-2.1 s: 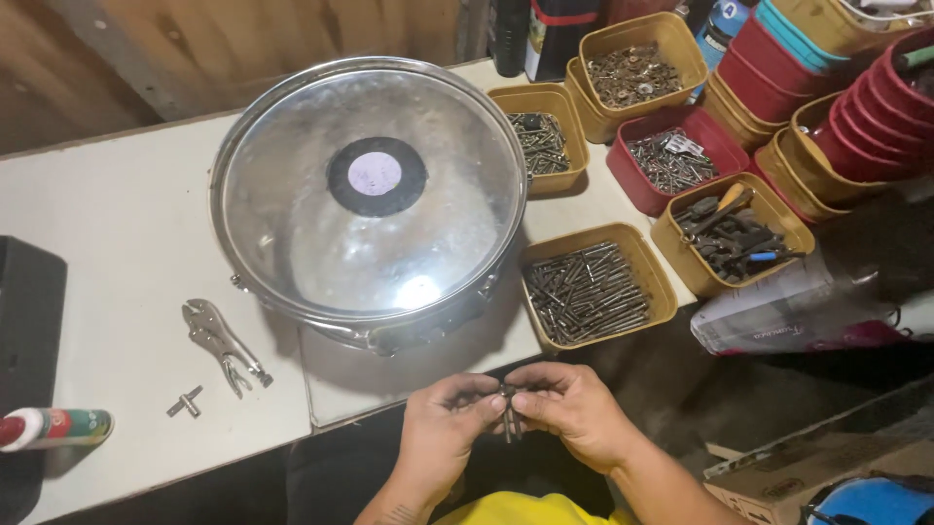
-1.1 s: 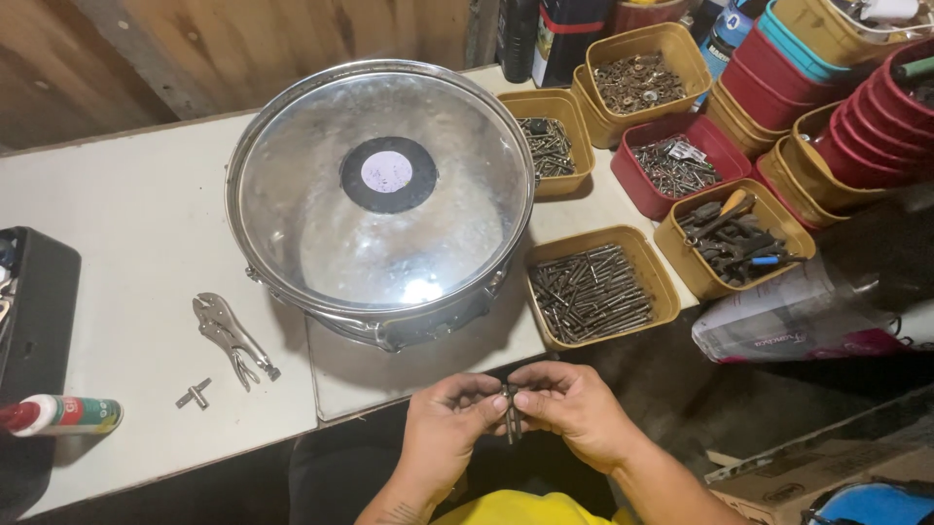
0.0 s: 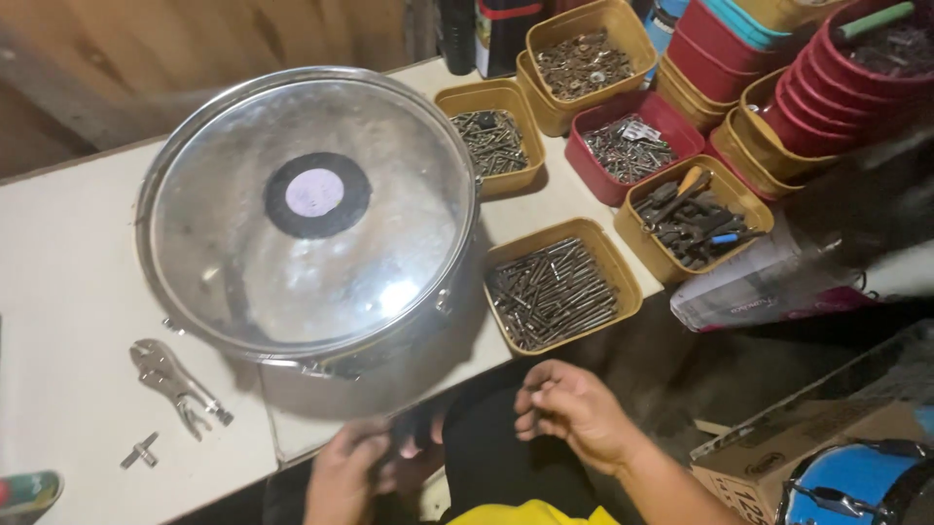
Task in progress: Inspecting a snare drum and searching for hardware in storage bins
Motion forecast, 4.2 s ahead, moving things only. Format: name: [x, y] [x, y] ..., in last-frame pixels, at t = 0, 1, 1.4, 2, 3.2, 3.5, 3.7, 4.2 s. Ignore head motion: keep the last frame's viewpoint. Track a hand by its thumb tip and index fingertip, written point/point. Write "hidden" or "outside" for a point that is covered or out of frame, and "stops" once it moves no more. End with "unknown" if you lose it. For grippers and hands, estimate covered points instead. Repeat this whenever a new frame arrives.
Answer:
steel tension rod: [540, 391] [624, 244] [623, 249] hidden hidden hidden hidden hidden
steel tension rod: hidden hidden hidden hidden [577, 273] [602, 252] [621, 241] [602, 253]
left hand: [384, 442]/[387, 427] [301, 394]/[304, 399] [301, 394]/[303, 397] [300, 392]/[302, 393] stops
right hand: [533, 400]/[527, 388] [588, 256]/[591, 248] [585, 259]/[585, 248] [571, 272]/[556, 263] [585, 260]/[564, 267] [616, 253]/[587, 238] [636, 245]/[614, 229] [602, 267]/[589, 248]

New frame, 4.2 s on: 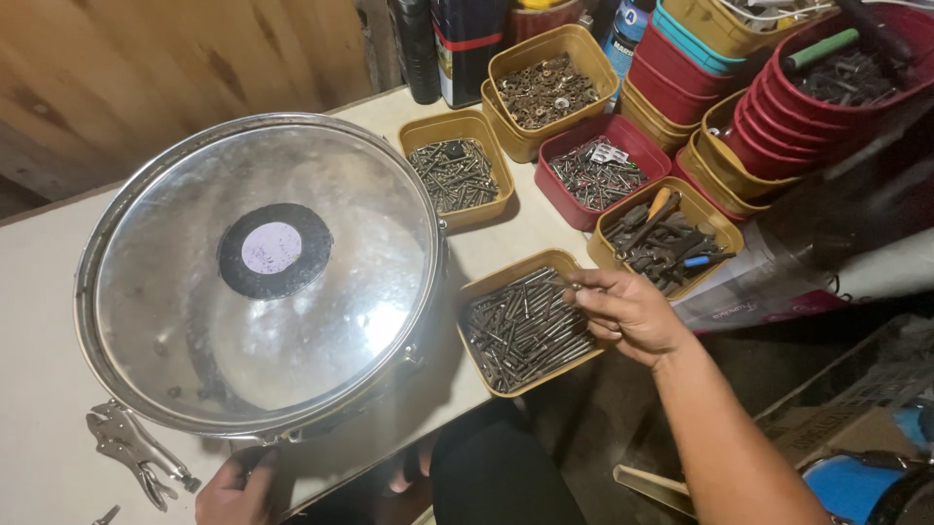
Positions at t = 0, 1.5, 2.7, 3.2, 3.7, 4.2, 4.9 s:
steel tension rod: [578, 287] [567, 327] hidden hidden hidden hidden hidden
right hand: [579, 301]/[565, 282] [570, 297]/[546, 289] [535, 330]/[521, 311] [517, 330]/[504, 323] [509, 328]/[502, 323] [548, 293]/[542, 277] [514, 328]/[520, 316]

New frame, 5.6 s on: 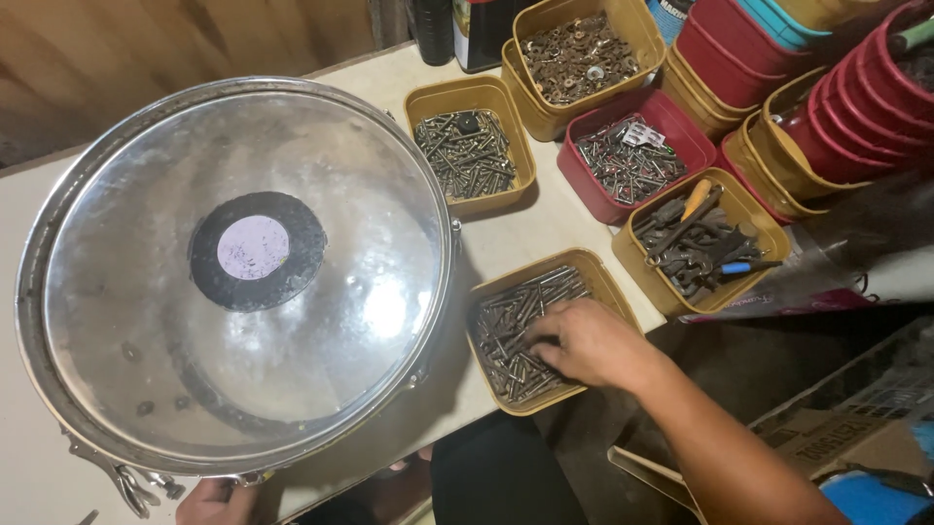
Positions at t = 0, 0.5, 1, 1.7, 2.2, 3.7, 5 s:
short steel tension rod: hidden hidden hidden hidden hidden [510, 327] [524, 288]
right hand: [537, 349]/[527, 339] [530, 377]/[509, 375] [535, 374]/[531, 379] [551, 377]/[530, 384] [513, 366]/[505, 363] [498, 345]/[497, 338] [521, 293]/[536, 303]

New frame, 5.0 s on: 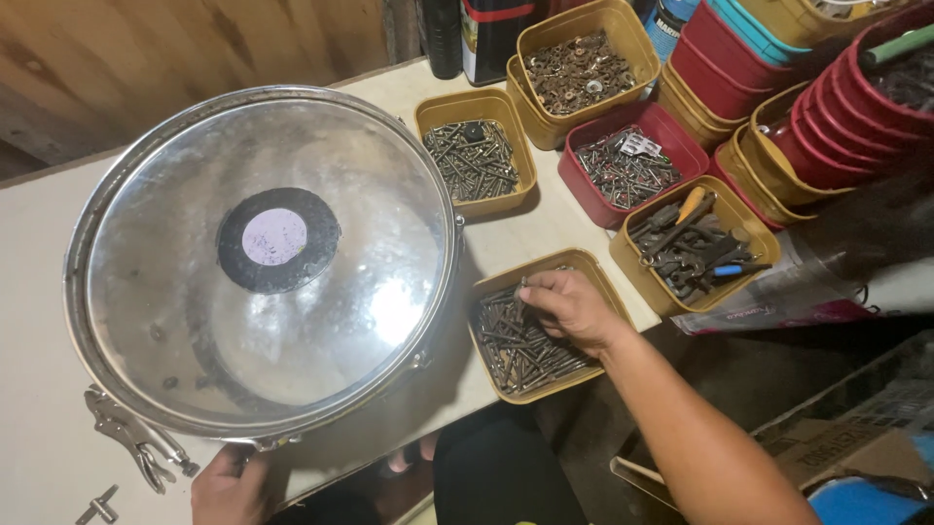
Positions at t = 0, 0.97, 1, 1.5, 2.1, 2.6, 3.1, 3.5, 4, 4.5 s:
long steel tension rod: hidden [209, 430] [207, 432] [191, 457] [177, 469] [211, 441] [219, 442] hidden hidden hidden
short steel tension rod: [522, 289] [397, 415] [383, 416] [292, 428] [289, 435] [439, 439] [602, 312] [591, 299] [526, 340] hidden
left hand: [266, 453]/[270, 457] [252, 453]/[246, 469] [248, 452]/[250, 466] [236, 486]/[252, 463] [222, 500]/[241, 475] [253, 469]/[265, 459] [249, 459]/[259, 443] [258, 458]/[259, 444] [258, 455]/[259, 457] [253, 455]/[257, 440]
right hand: [520, 293]/[533, 302] [395, 431]/[400, 421] [379, 434]/[381, 423] [299, 440]/[310, 433] [294, 440]/[303, 442] [439, 439]/[433, 434] [597, 317]/[610, 321] [587, 307]/[592, 304] [523, 350]/[528, 350] [494, 360]/[513, 360]

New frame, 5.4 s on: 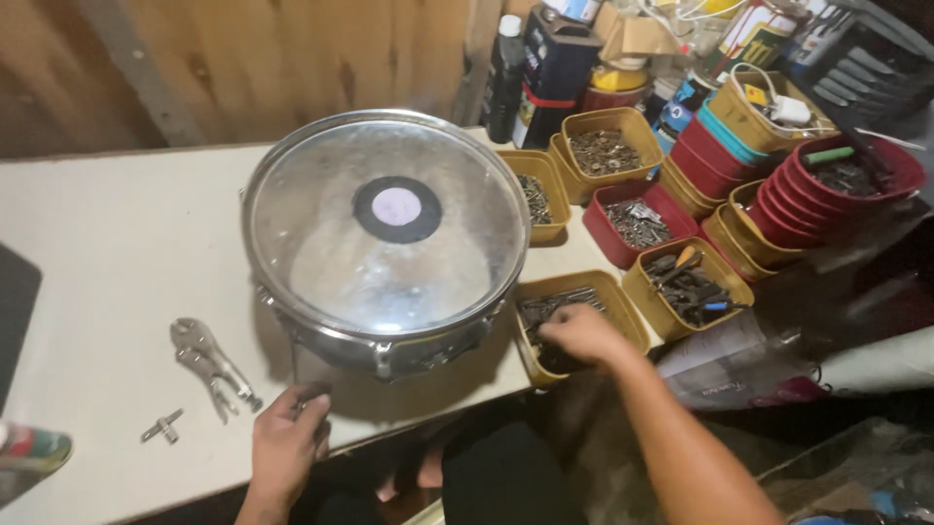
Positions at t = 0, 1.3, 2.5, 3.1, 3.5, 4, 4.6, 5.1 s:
long steel tension rod: [296, 372] [275, 380] hidden hidden hidden hidden hidden hidden
shiny steel bolt: hidden hidden hidden hidden hidden [536, 367] [577, 321] [573, 324]
left hand: [327, 397]/[333, 392] [312, 406]/[320, 397] [390, 365]/[379, 367] [408, 388]/[386, 375] [484, 464]/[490, 427] [539, 392]/[531, 369] [383, 369]/[380, 364] [387, 365]/[373, 359]
right hand: [544, 330]/[552, 339] [383, 348]/[388, 331] [557, 314]/[562, 311] [553, 322]/[557, 318] [552, 323]/[554, 317] [539, 380]/[537, 373] [583, 325]/[584, 327] [580, 329]/[580, 327]

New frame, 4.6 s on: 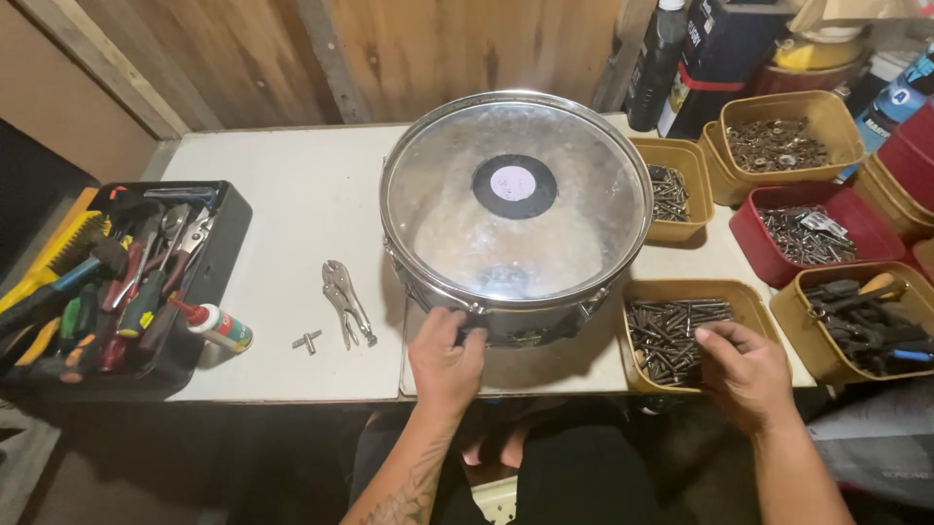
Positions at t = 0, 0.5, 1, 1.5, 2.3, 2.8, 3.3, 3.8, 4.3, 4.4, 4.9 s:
left hand: [473, 327]/[472, 323] [477, 324]/[466, 316] [474, 323]/[469, 321] [476, 325]/[463, 316] [476, 321]/[468, 321] [483, 304]/[473, 300] [475, 284]/[469, 291] [429, 282]/[429, 286] [426, 299]/[427, 299] [432, 306]/[434, 303] [433, 315]/[437, 310]

